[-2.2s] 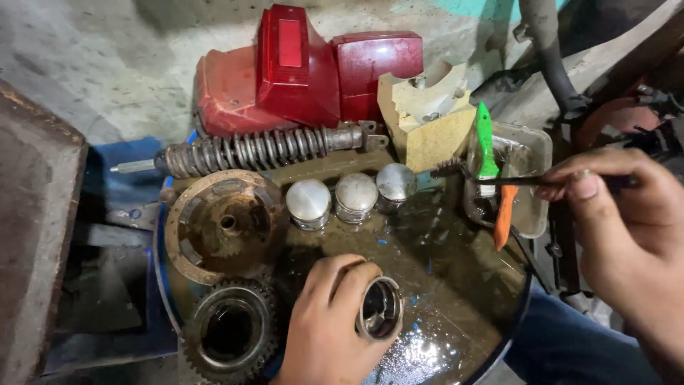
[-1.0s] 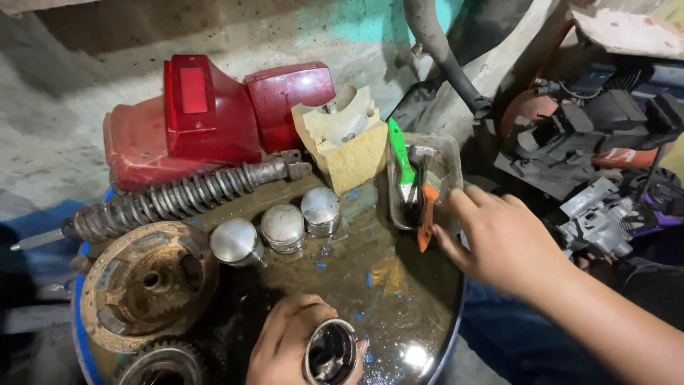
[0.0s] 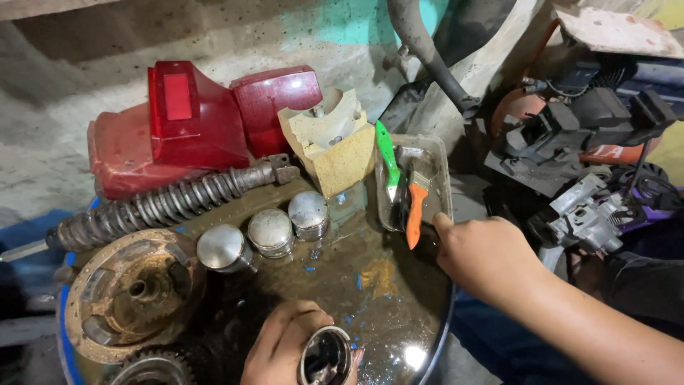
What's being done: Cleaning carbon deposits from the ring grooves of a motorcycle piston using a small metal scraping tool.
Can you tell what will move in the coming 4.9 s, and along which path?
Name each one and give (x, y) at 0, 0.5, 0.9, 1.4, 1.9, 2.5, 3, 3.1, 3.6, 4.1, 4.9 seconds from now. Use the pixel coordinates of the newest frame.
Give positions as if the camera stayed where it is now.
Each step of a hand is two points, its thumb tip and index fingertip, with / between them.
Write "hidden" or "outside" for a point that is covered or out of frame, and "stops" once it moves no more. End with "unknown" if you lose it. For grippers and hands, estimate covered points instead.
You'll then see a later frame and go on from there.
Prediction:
hollow metal piston: (325, 356) (327, 356) (325, 356) (313, 341) (310, 340) (308, 342) (308, 343) (308, 342) (307, 340) (310, 333) (315, 335)
black brush with curved neck: (430, 228) (437, 238) (425, 270) (390, 288) (433, 218) (417, 209) (415, 208) (414, 211) (416, 213) (433, 215) (332, 323)
left hand: (360, 354)/(331, 330) (359, 352)/(332, 328) (358, 351)/(329, 329) (342, 342)/(310, 322) (339, 342)/(307, 319) (340, 345)/(306, 322) (340, 345)/(306, 325) (339, 344)/(306, 324) (340, 343)/(307, 320) (344, 339)/(305, 310) (328, 346)/(304, 311)
right hand: (452, 246)/(456, 240) (440, 257)/(427, 232) (431, 278)/(424, 285) (397, 298)/(370, 282) (441, 224)/(438, 214) (426, 219)/(441, 222) (424, 219)/(438, 219) (425, 224)/(440, 227) (427, 228)/(440, 225) (440, 220)/(451, 224) (363, 330)/(347, 325)

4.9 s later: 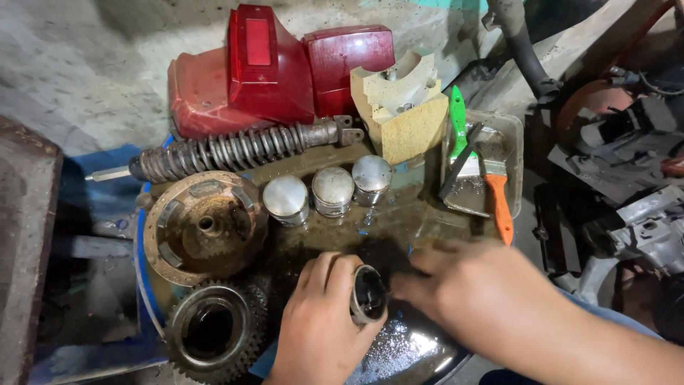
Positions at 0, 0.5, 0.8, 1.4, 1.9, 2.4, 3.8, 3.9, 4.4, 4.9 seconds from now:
hollow metal piston: (367, 294) (358, 282) (353, 276) (352, 270) (354, 275) (351, 272) (356, 275) (355, 272) stops
black brush with curved neck: (393, 283) (387, 272) (379, 270) (392, 251) (376, 263) (393, 243) (397, 252) (404, 239) (392, 249) (409, 233)
left hand: (377, 307)/(359, 269) (374, 302)/(345, 259) (367, 302)/(340, 254) (373, 283)/(339, 246) (374, 291)/(345, 250) (373, 283)/(340, 247) (371, 296)/(346, 246) (370, 294)/(343, 243) (370, 296)/(344, 243) (371, 290)/(340, 238)
right hand: (418, 297)/(402, 290) (399, 286)/(390, 269) (384, 279)/(391, 269) (391, 256)/(394, 241) (376, 272)/(388, 262) (393, 254)/(411, 244) (376, 273)/(383, 267) (391, 259)/(395, 245) (380, 273)/(382, 263) (393, 256)/(407, 245)

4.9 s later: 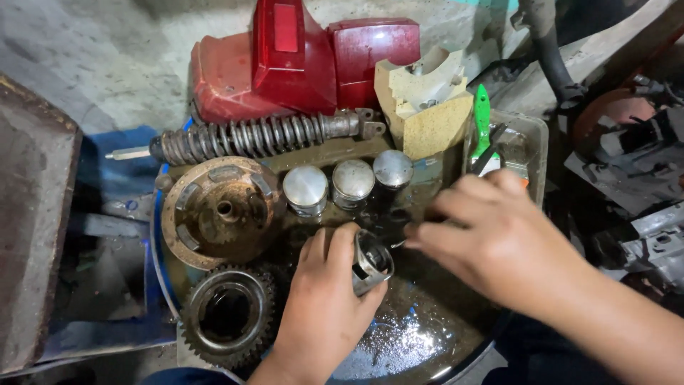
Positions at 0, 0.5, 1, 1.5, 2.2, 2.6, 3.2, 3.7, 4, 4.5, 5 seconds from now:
hollow metal piston: (370, 262) (368, 262) (369, 263) (371, 265) (374, 266) (378, 270) stops
black brush with curved neck: (430, 229) (415, 240) (431, 229) (414, 245) (416, 244) (447, 235) (430, 247) (438, 253) (445, 250) (431, 255) (451, 239)
left hand: (384, 284)/(356, 230) (381, 283)/(355, 232) (382, 281)/(354, 231) (387, 286)/(359, 231) (388, 297)/(363, 237) (392, 289)/(365, 237) (389, 293)/(372, 240) (396, 294)/(374, 240) (395, 290)/(370, 237) (395, 300)/(372, 242) (393, 290)/(368, 238)
right hand: (411, 250)/(427, 241) (406, 268)/(399, 252) (416, 248)/(419, 239) (400, 254)/(399, 258) (412, 276)/(400, 254) (423, 267)/(435, 253) (409, 275)/(422, 260) (421, 274)/(430, 254) (426, 267)/(444, 256) (415, 280)/(417, 270) (433, 258)/(457, 252)

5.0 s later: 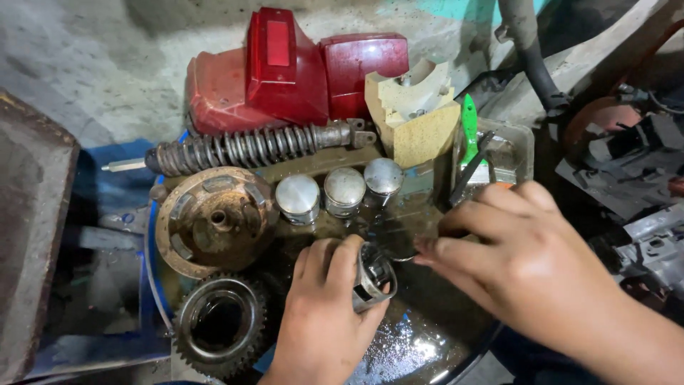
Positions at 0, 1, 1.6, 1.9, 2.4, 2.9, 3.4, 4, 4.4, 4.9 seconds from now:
black brush with curved neck: (438, 243) (437, 269) (416, 256) (417, 253) (430, 254) (438, 255) (425, 272) (413, 257) (435, 256) (442, 268)
left hand: (385, 295)/(359, 243) (373, 299)/(352, 247) (380, 304)/(369, 254) (374, 298)/(363, 247) (376, 299)/(363, 247) (377, 293)/(354, 242) (386, 299)/(363, 251) (379, 290)/(357, 245) (384, 292)/(361, 244) (388, 299)/(367, 250)
right hand: (421, 261)/(444, 255) (444, 285)/(419, 283) (423, 221)/(406, 256) (429, 226)/(411, 257) (446, 231)/(431, 258) (494, 216)/(460, 250) (451, 252)/(429, 273) (422, 247)/(409, 251) (451, 245)/(430, 254) (453, 279)/(430, 267)

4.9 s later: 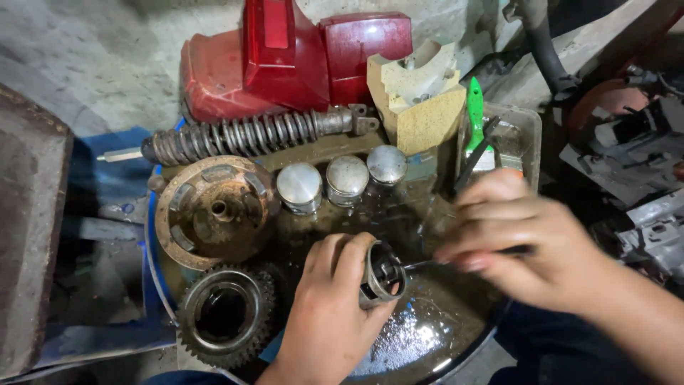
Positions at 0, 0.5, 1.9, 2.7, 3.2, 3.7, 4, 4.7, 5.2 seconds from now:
black brush with curved neck: (451, 260) (440, 284) (427, 252) (431, 249) (462, 230) (423, 251) (428, 239) (424, 228) (416, 230)
left hand: (393, 289)/(372, 240) (397, 298)/(377, 242) (386, 295)/(372, 240) (385, 296)/(371, 240) (389, 286)/(370, 237) (392, 290)/(373, 243) (388, 297)/(369, 239) (381, 297)/(361, 235) (379, 282)/(359, 236)
right hand: (463, 271)/(438, 258) (445, 314)/(422, 293) (432, 232)/(413, 248) (437, 238)/(421, 243) (482, 197)/(459, 218) (423, 230)/(397, 231) (435, 213)/(410, 191) (442, 189)/(416, 168) (431, 194)/(412, 170)

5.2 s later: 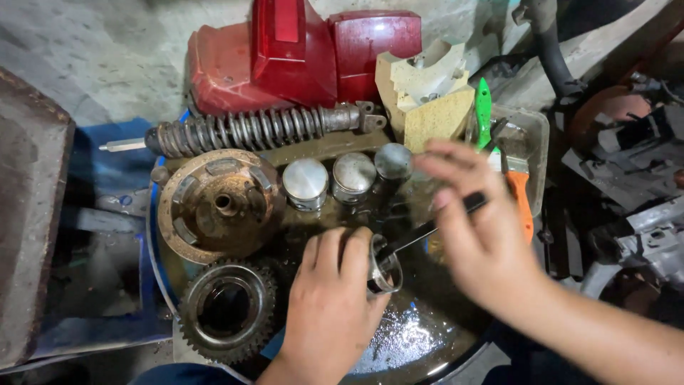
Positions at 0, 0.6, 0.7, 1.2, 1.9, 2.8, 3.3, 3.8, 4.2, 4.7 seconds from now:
hollow metal piston: (382, 264) (379, 261) (374, 263) (371, 268) (373, 278) (378, 272) (375, 267) (380, 267) stops
black brush with curved neck: (426, 229) (442, 227) (417, 248) (461, 257) (454, 268) (447, 277) (446, 268) (468, 256) (458, 251) (432, 258)
left hand: (383, 281)/(365, 234) (382, 280)/(361, 229) (382, 279)/(358, 231) (379, 297)/(366, 235) (386, 312)/(376, 244) (390, 303)/(378, 237) (383, 297)/(374, 236) (391, 297)/(376, 233) stops
right hand: (442, 192)/(423, 168) (455, 195)/(427, 195) (423, 232)/(410, 241) (469, 279)/(450, 250) (459, 295)/(438, 261) (444, 304)/(426, 273) (448, 294)/(429, 262) (473, 277)/(454, 250) (464, 264)/(448, 245) (430, 263)/(418, 258)

